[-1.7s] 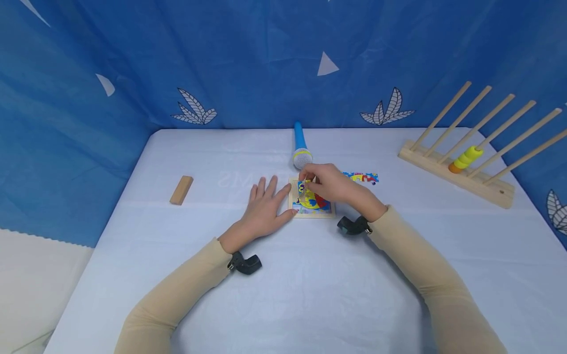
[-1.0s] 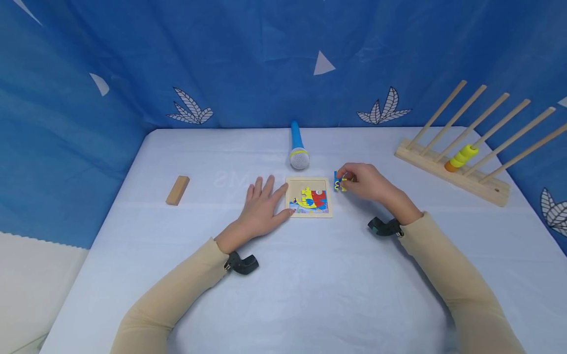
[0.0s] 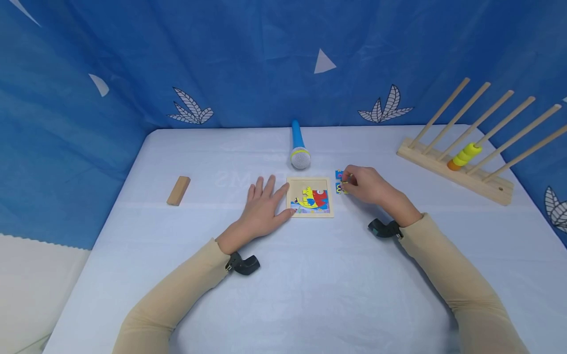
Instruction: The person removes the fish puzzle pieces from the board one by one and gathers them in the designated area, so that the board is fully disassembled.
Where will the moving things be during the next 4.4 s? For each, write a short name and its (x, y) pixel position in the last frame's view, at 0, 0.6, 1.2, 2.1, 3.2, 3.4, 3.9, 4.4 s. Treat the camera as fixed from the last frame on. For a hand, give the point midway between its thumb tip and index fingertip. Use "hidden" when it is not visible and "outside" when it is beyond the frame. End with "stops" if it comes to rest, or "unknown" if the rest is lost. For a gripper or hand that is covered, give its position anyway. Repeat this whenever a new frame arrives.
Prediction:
right hand: (344, 185) (344, 191) (344, 191) (348, 182) (305, 194) stops

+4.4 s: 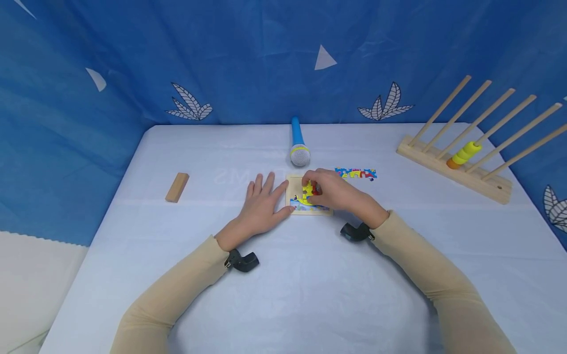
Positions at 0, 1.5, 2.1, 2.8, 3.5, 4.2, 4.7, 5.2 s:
yellow fish body puzzle piece: (308, 190) (319, 183) (357, 180) (357, 181) stops
right hand: (304, 195) (319, 184) (360, 179) (357, 181) stops

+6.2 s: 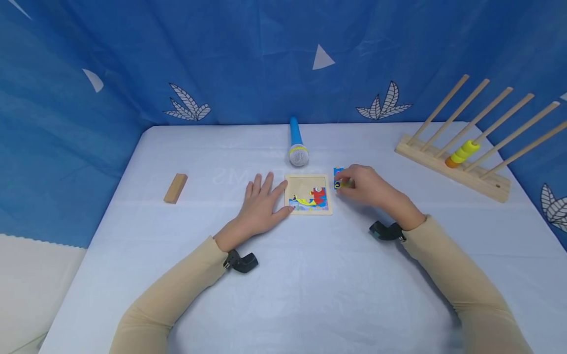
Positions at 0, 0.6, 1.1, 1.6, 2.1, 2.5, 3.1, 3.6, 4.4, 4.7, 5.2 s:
red fish tail puzzle piece: (319, 193) (319, 192) (319, 193) (319, 192) (320, 191) (321, 190) (321, 189) (323, 188) (371, 178) (371, 182) (370, 183)
right hand: (338, 186) (318, 195) (316, 196) (317, 196) (317, 196) (317, 196) (319, 195) (321, 193) (373, 177) stops

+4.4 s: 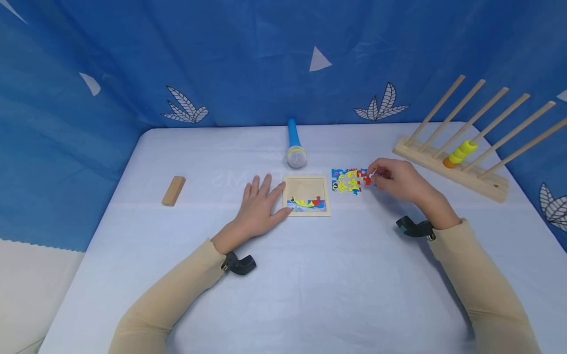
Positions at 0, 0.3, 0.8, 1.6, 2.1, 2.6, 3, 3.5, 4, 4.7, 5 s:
right hand: (370, 178) (371, 181) (369, 182) (370, 182) (369, 183) (371, 183) (371, 183) (371, 183) (364, 181) (305, 193) (291, 202)

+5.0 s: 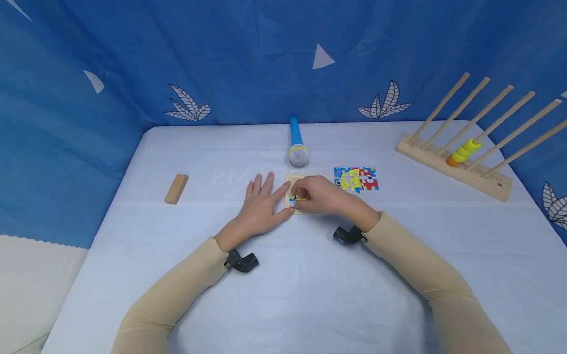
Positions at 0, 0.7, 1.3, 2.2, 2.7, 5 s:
light blue corner puzzle piece: (294, 204) (295, 203) (296, 202) (296, 202) (295, 200) (342, 197)
right hand: (294, 200) (294, 203) (293, 204) (297, 202) (295, 199) (345, 199)

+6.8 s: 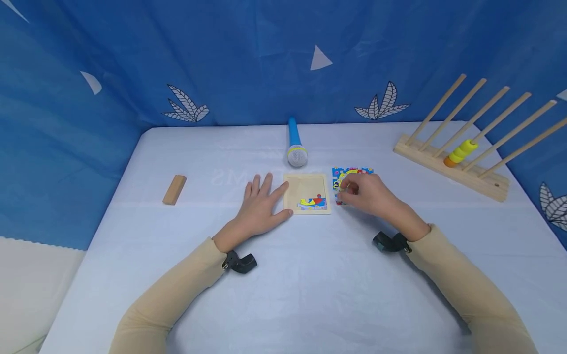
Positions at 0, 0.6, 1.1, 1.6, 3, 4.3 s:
right hand: (341, 194) (308, 194) (305, 204) (305, 206) (304, 205) (307, 201)

